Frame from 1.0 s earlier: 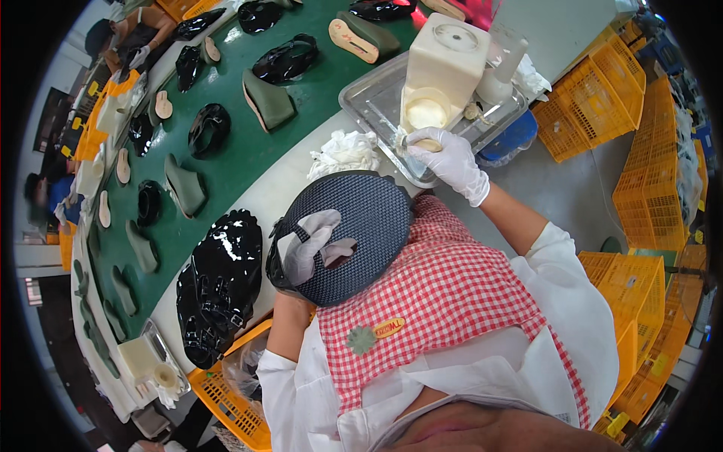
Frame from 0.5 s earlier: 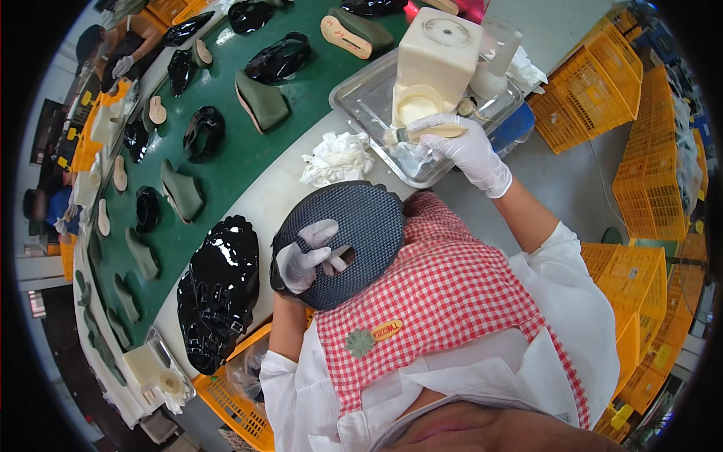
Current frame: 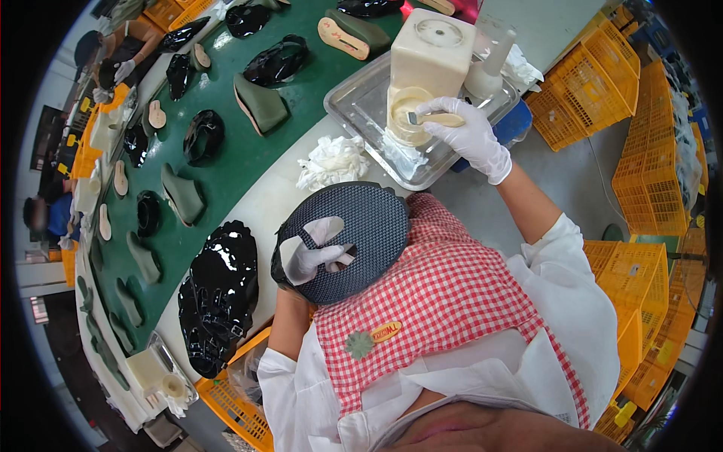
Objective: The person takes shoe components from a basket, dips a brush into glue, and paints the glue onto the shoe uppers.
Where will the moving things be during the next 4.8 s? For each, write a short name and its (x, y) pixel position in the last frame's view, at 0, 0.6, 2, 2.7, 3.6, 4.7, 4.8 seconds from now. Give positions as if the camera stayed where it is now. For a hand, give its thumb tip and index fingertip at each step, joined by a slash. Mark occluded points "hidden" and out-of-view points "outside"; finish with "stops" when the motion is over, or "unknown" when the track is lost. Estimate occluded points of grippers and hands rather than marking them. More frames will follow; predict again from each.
black shoe upper with mesh lining: (342, 241) (345, 214) (335, 210) (329, 200) (320, 181) (310, 151) (312, 151)
wooden-handled glue brush: (435, 118) (434, 114) (416, 144) (417, 141) (412, 151) (397, 160) (398, 156)
left hand: (339, 247)/(340, 223) (341, 220)/(341, 197) (323, 197)/(326, 181) (319, 191)/(320, 174) (302, 175)/(301, 160) (329, 174)/(327, 151) (329, 173)/(328, 151)
right hand: (429, 125)/(423, 115) (424, 124)/(421, 117) (404, 150)/(399, 141) (407, 147)/(402, 139) (402, 153)/(398, 147) (380, 160)/(382, 145) (381, 157)/(381, 142)

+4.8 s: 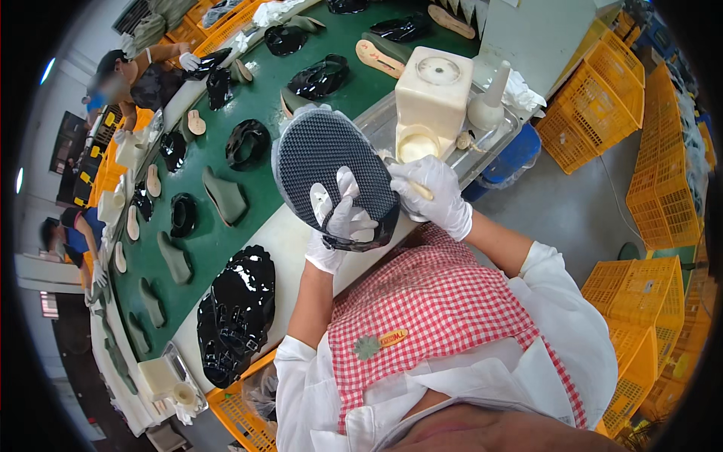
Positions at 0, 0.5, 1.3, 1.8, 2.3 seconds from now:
black shoe upper with mesh lining: (336, 179) (339, 186) (360, 215) (364, 218) (352, 216)
wooden-handled glue brush: (411, 184) (409, 173) (411, 206) (404, 213) (413, 219)
left hand: (350, 199)/(349, 179) (334, 201)/(343, 189) (336, 213)/(343, 197) (344, 229)/(348, 209) (324, 224)/(326, 202)
right hand: (396, 185)/(396, 172) (400, 176)/(393, 166) (404, 211)/(398, 208) (396, 222)/(390, 220) (401, 231)/(396, 235)

